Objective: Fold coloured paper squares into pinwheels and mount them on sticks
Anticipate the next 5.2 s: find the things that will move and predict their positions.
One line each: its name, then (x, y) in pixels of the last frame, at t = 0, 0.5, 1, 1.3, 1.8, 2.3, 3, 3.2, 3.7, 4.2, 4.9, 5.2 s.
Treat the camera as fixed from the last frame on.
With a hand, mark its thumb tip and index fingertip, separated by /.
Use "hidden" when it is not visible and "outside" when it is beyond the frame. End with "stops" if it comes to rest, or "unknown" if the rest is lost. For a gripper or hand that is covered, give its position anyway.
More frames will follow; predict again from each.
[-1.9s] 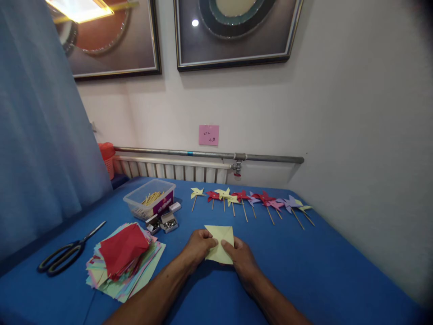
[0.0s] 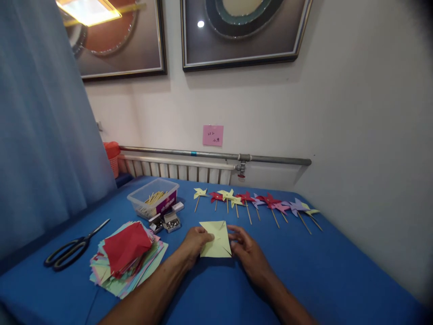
pale yellow pinwheel paper: (216, 239) (220, 244) (220, 251) (221, 249) (224, 247) (223, 248) (217, 243) (219, 247) (221, 249) stops
left hand: (215, 238)/(210, 237) (219, 241)/(213, 242) (223, 246)/(216, 247) (224, 244)/(217, 246) (223, 239)/(217, 245) (227, 243)/(217, 244) (217, 237)/(211, 238) (220, 241)/(213, 242) (224, 245)/(220, 246) (225, 243)/(221, 246) (224, 241)/(216, 243) (225, 247)/(224, 246)
right hand: (229, 242)/(224, 226) (225, 239)/(222, 229) (221, 241)/(225, 243) (220, 241)/(224, 231) (223, 238)/(229, 230) (222, 240)/(226, 236) (224, 243)/(219, 242) (223, 242)/(221, 246) (221, 241)/(223, 232) (221, 242)/(223, 235) (225, 241)/(226, 224) (223, 244)/(223, 225)

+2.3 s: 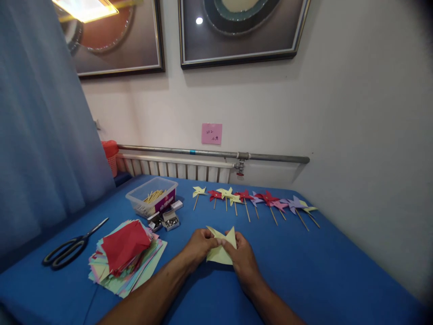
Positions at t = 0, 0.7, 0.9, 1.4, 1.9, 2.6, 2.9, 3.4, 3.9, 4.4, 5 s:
pale yellow pinwheel paper: (221, 246) (215, 240) (217, 244) (219, 246) (220, 247) (219, 245) (220, 248) (215, 233) (219, 238) (221, 242) (221, 244)
left hand: (225, 241)/(215, 241) (215, 234)/(209, 236) (218, 238)/(212, 239) (222, 242)/(218, 243) (223, 241)/(219, 243) (222, 238)/(214, 240) (223, 244)/(223, 243) (218, 231)/(217, 232) (223, 237)/(222, 237) (224, 242)/(224, 242) (222, 242)/(220, 246)
right hand: (220, 237)/(224, 233) (222, 240)/(218, 239) (221, 240)/(220, 243) (220, 238)/(222, 229) (219, 239)/(221, 233) (223, 239)/(224, 222) (222, 241)/(221, 223) (216, 245)/(215, 247) (220, 236)/(227, 244) (220, 242)/(218, 234) (220, 240)/(217, 237)

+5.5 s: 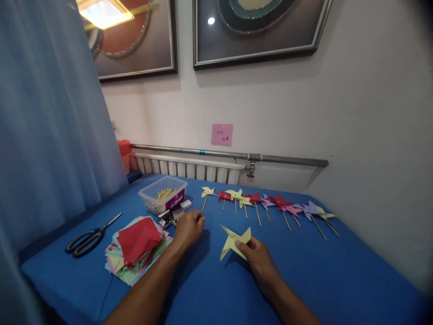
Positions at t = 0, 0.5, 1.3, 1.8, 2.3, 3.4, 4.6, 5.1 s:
left hand: (204, 219)/(205, 222) (180, 218)/(180, 221) (186, 215)/(182, 219) (184, 215)/(181, 217) (208, 229)/(207, 232) (230, 239)/(233, 243) stops

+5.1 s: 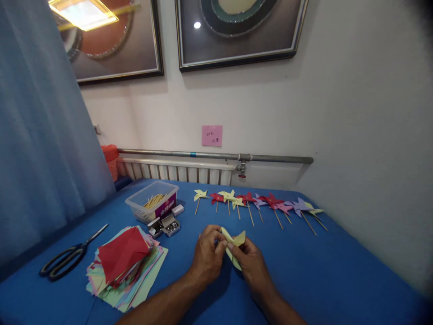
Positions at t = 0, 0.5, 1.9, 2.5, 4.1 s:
left hand: (223, 240)/(226, 245) (222, 241)/(224, 245) (227, 247)/(220, 247) (229, 249)/(222, 248) (165, 183)/(166, 188)

